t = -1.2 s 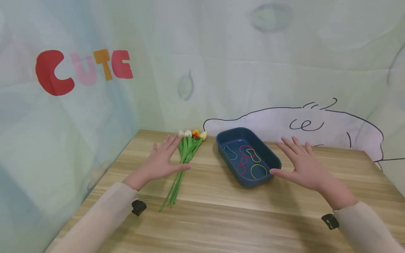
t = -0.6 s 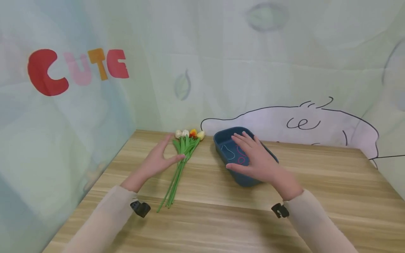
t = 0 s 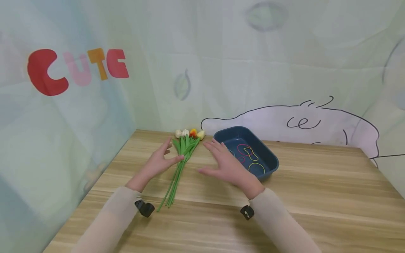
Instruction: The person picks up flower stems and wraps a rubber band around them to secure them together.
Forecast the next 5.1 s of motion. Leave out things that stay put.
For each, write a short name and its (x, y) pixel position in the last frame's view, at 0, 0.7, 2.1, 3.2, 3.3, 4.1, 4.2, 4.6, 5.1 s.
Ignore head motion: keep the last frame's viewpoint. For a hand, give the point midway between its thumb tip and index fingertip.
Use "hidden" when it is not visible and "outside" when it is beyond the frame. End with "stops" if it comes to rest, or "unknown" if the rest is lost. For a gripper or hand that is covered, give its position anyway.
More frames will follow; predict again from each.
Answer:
left hand: (170, 145) (172, 151) (177, 161) (180, 169) (179, 169) (182, 172) (182, 172) (183, 172) (185, 168)
right hand: (194, 156) (178, 161) (171, 170) (176, 170) (175, 171) (177, 173) (176, 172) (177, 172) (179, 169)

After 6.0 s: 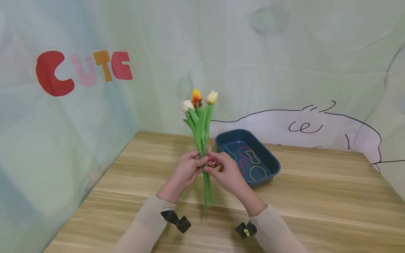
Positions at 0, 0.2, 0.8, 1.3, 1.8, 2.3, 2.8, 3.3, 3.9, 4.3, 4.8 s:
bunch of artificial tulips: (202, 143) (202, 141) (195, 138) (194, 144) (188, 154) (188, 157) (184, 156) (185, 157) (189, 158) stops
yellow rubber band: (252, 157) (252, 157) (252, 157) (252, 157) (252, 157) (252, 157) (252, 157) (252, 157) (252, 157) (244, 153) (243, 155)
left hand: (201, 154) (202, 151) (201, 146) (200, 151) (198, 161) (198, 164) (195, 162) (195, 163) (197, 166) stops
right hand: (198, 160) (201, 160) (208, 165) (208, 174) (210, 185) (211, 187) (227, 155) (228, 142) (238, 151) (239, 156) (238, 159)

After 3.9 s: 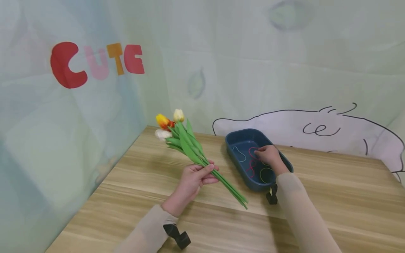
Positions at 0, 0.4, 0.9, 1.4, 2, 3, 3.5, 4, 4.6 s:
bunch of artificial tulips: (199, 157) (199, 157) (199, 158) (199, 157) (194, 154) (190, 150) (193, 151) (197, 154) (204, 159)
yellow rubber band: (256, 153) (257, 154) (255, 156) (256, 156) (254, 160) (248, 208) (248, 213) (248, 217) (236, 220)
left hand: (207, 165) (209, 166) (208, 167) (208, 166) (202, 161) (196, 157) (197, 157) (200, 160) (206, 169)
right hand: (248, 151) (249, 157) (248, 159) (249, 150) (244, 149) (238, 189) (239, 190) (239, 188) (227, 185)

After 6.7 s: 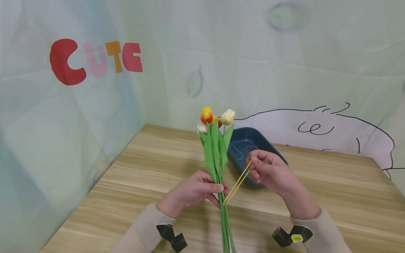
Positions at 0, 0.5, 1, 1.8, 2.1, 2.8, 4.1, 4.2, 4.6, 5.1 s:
bunch of artificial tulips: (218, 171) (198, 155) (190, 150) (197, 151) (198, 153) (187, 148) (193, 149) (197, 152) (196, 152) (188, 148)
yellow rubber band: (237, 183) (222, 175) (209, 180) (229, 170) (224, 174) (213, 173) (216, 173) (218, 177) (215, 182) (207, 175)
left hand: (219, 190) (201, 164) (198, 155) (204, 161) (202, 162) (196, 153) (203, 160) (204, 162) (199, 160) (189, 153)
right hand: (243, 163) (226, 177) (196, 201) (240, 164) (233, 166) (209, 190) (216, 183) (220, 181) (226, 185) (224, 195)

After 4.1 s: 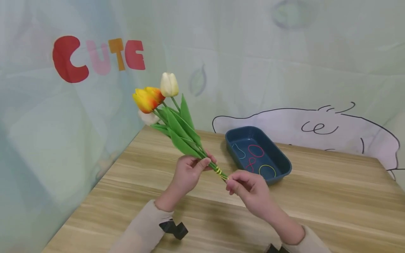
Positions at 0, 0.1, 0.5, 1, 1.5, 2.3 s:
yellow rubber band: (220, 173) (221, 177) (218, 181) (210, 174) (211, 174) (218, 179)
left hand: (206, 159) (207, 161) (202, 159) (192, 152) (192, 152) (203, 159)
right hand: (219, 182) (223, 181) (229, 185) (227, 194) (227, 197) (225, 193)

